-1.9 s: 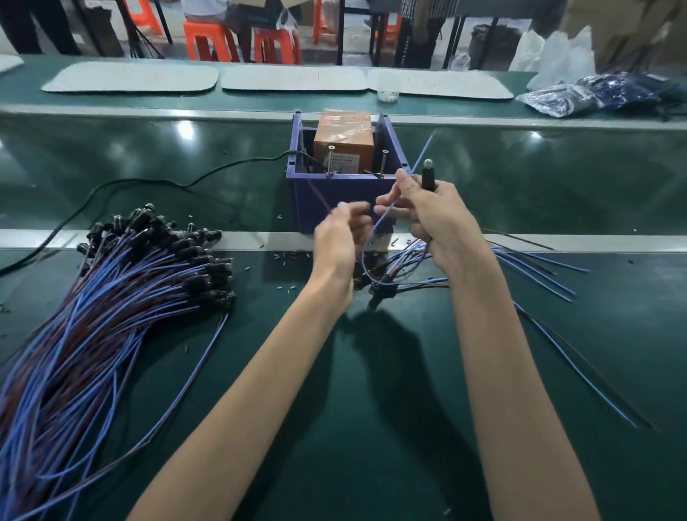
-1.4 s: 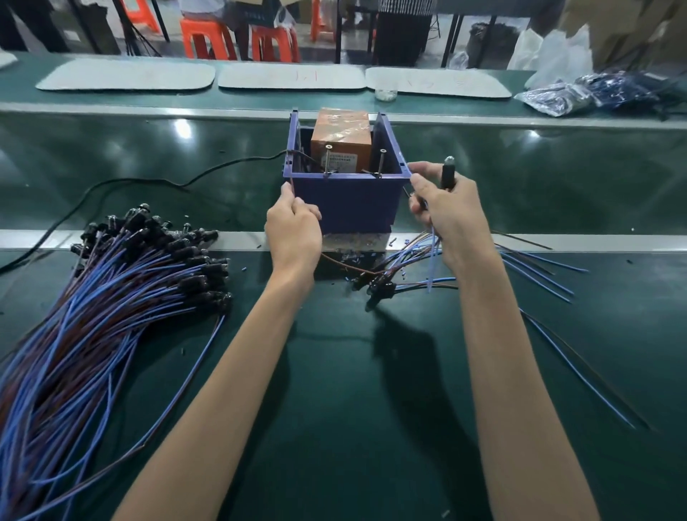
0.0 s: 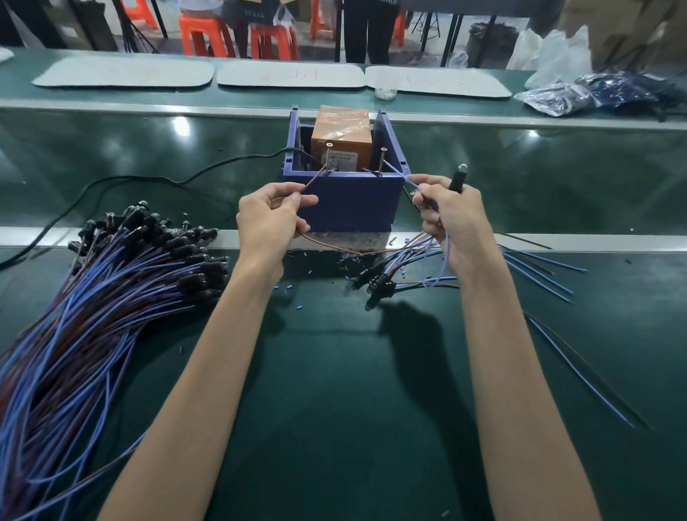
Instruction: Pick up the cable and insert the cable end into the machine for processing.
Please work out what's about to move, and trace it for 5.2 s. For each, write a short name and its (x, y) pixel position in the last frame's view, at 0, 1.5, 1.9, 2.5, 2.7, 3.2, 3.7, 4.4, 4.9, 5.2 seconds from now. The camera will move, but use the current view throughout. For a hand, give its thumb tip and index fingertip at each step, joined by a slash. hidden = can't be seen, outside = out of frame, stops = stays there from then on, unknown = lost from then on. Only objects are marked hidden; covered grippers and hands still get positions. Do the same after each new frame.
blue and brown cable with bulb socket: (458, 180) (452, 180) (452, 180) (454, 180) (453, 176) (517, 160) (383, 262) hidden hidden hidden
blue and brown cable with bulb socket: hidden hidden hidden hidden hidden hidden (228, 303) (317, 242) (423, 146) (435, 138)
left hand: (292, 195)/(304, 188) (292, 197)/(307, 191) (293, 197)/(309, 191) (294, 197)/(309, 192) (311, 223)/(327, 225) (244, 296)/(245, 280) (227, 308)/(237, 294) (316, 250)/(311, 230) (357, 180)/(392, 230) (285, 208)/(314, 200)
right hand: (421, 194)/(406, 182) (418, 197)/(401, 186) (416, 196)/(399, 185) (417, 195)/(402, 186) (419, 177)/(400, 195) (496, 127)/(487, 139) (383, 274)/(375, 244) (339, 249)/(332, 227) (402, 151)/(402, 157) (425, 146)/(410, 156)

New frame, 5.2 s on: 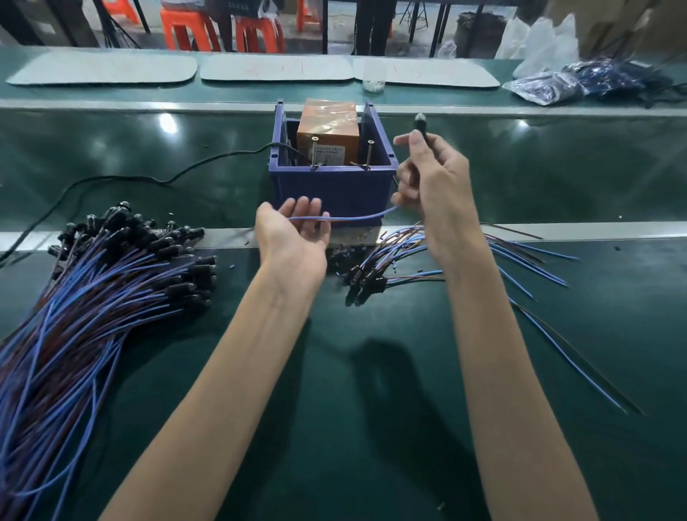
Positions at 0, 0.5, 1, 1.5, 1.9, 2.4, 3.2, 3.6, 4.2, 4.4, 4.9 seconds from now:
blue and brown cable with bulb socket: (421, 129) (477, 147) (383, 164) (457, 160) (446, 163) (434, 167) (433, 168) (439, 165) (437, 164) (437, 165) (429, 166)
left hand: (271, 205)/(300, 196) (330, 174)/(359, 200) (329, 183)/(343, 199) (284, 182)/(286, 179) (275, 186)/(265, 160) (291, 190)/(285, 173) (285, 188)/(299, 176) (282, 189)/(299, 178) (283, 191)/(301, 181) (284, 192)/(301, 181) (292, 190)/(310, 181)
right hand: (411, 137)/(396, 148) (436, 139)/(401, 158) (336, 175)/(328, 193) (412, 163)/(408, 164) (403, 180)/(397, 167) (396, 185)/(387, 166) (396, 186)/(382, 166) (402, 186)/(384, 172) (401, 188)/(381, 174) (400, 188)/(379, 176) (393, 189)/(376, 179)

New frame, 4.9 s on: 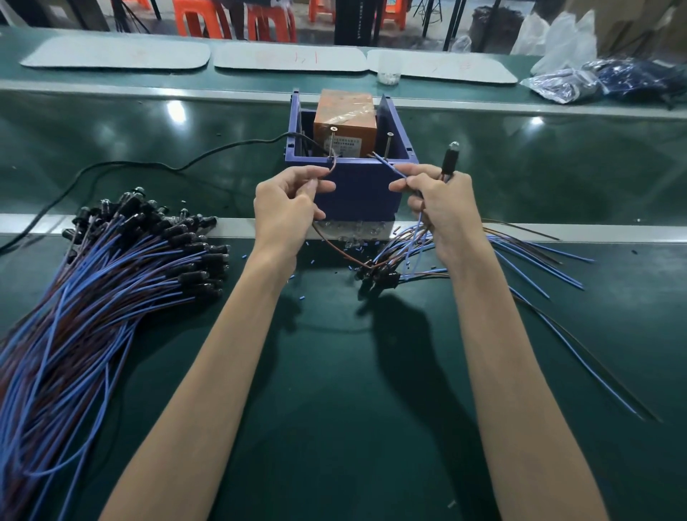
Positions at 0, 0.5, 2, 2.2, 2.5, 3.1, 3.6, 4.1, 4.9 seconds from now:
blue and brown cable with bulb socket: (450, 160) (465, 160) (486, 151) (542, 139) (539, 129) (386, 248) hidden hidden hidden
blue and brown cable with bulb socket: hidden hidden hidden hidden hidden (213, 283) (358, 181) (459, 127) (436, 146)
left hand: (308, 181)/(327, 172) (300, 182)/(314, 173) (315, 210)/(335, 212) (283, 256)/(288, 266) (235, 290)/(236, 271) (205, 295)/(220, 279) (382, 167)/(378, 161) (296, 205)/(332, 198) (252, 175)/(290, 172)
right hand: (411, 183)/(394, 172) (422, 180)/(407, 166) (451, 152)/(423, 185) (495, 140)/(466, 164) (540, 93)/(526, 82) (374, 241)/(370, 213) (336, 201)/(321, 192) (426, 130)/(416, 155) (403, 154)/(393, 167)

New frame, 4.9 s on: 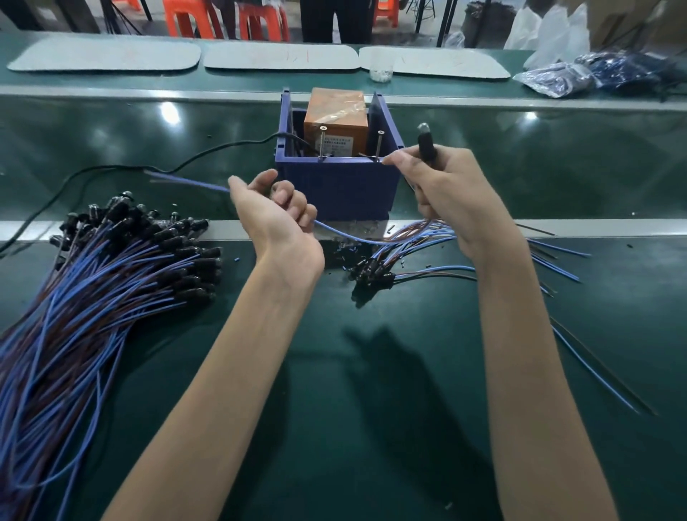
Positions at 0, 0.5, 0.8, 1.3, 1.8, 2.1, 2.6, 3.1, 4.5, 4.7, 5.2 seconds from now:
blue and brown cable with bulb socket: (426, 144) (456, 133) (417, 146) (428, 149) (422, 153) (439, 153) (440, 157) (436, 161) (430, 163) stops
left hand: (241, 177)/(279, 173) (371, 159)/(407, 196) (377, 168)/(402, 205) (366, 170)/(373, 178) (345, 164)/(344, 172) (298, 170)/(312, 165) (282, 176)/(293, 168) (283, 183)/(296, 166) (276, 184)/(297, 172) stops
right hand: (394, 153)/(384, 166) (420, 111)/(384, 146) (379, 134)/(366, 166) (387, 140)/(386, 170) (390, 151)/(381, 179) (411, 162)/(389, 169) (412, 173)/(400, 151) (414, 177)/(397, 160) (409, 180)/(388, 165) stops

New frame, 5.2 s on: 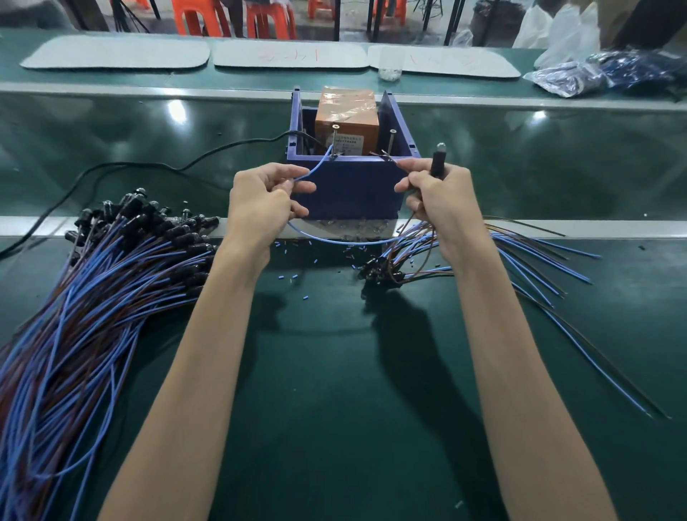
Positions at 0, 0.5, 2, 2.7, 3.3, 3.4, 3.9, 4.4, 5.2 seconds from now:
blue and brown cable with bulb socket: (438, 162) (449, 160) (441, 164) (522, 146) (445, 167) (416, 226) (389, 251) hidden hidden
blue and brown cable with bulb socket: hidden hidden hidden hidden hidden hidden (225, 253) (250, 196) (448, 118)
left hand: (283, 182)/(304, 171) (283, 181)/(305, 172) (285, 183)/(308, 174) (277, 270)/(274, 255) (246, 265)/(231, 240) (244, 268)/(238, 247) (235, 262)/(237, 254) (274, 195)/(276, 193) (322, 200)/(362, 209)
right hand: (415, 178)/(397, 164) (428, 177)/(414, 160) (418, 184)/(403, 168) (484, 131)/(463, 160) (426, 159)/(422, 139) (402, 237)/(393, 213) (388, 236)/(370, 223) (345, 222)/(334, 210) (421, 117)/(405, 141)

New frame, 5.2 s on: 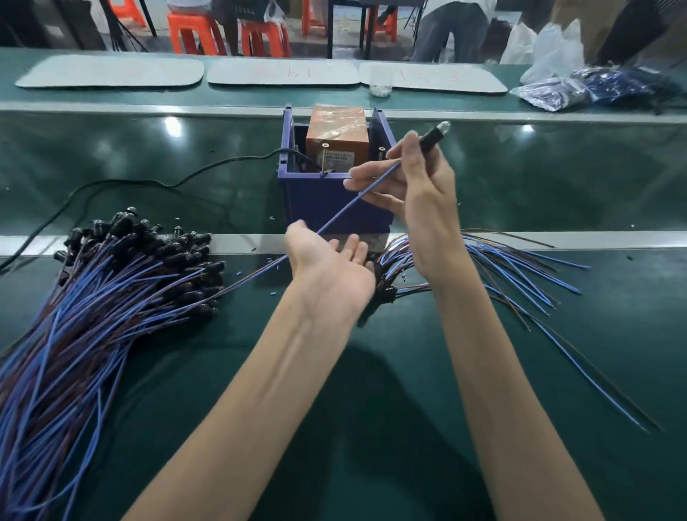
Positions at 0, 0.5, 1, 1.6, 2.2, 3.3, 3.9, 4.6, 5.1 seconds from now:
blue and brown cable with bulb socket: (432, 137) (435, 129) (429, 140) (411, 141) (459, 133) (477, 150) (455, 163) stops
left hand: (311, 217)/(351, 225) (236, 166)/(273, 160) (340, 163)/(354, 214) (343, 175)/(359, 189) (296, 167)/(294, 152) (287, 182)/(299, 171) (287, 194)/(299, 186) (289, 195)/(302, 186) (291, 196)/(304, 187)
right hand: (406, 137)/(390, 159) (420, 129)/(391, 149) (393, 144)/(379, 164) (376, 157)/(376, 176) (427, 146)/(416, 155) (445, 177)/(427, 168) (431, 188)/(409, 180) (425, 186)/(410, 176) (426, 183)/(409, 173)

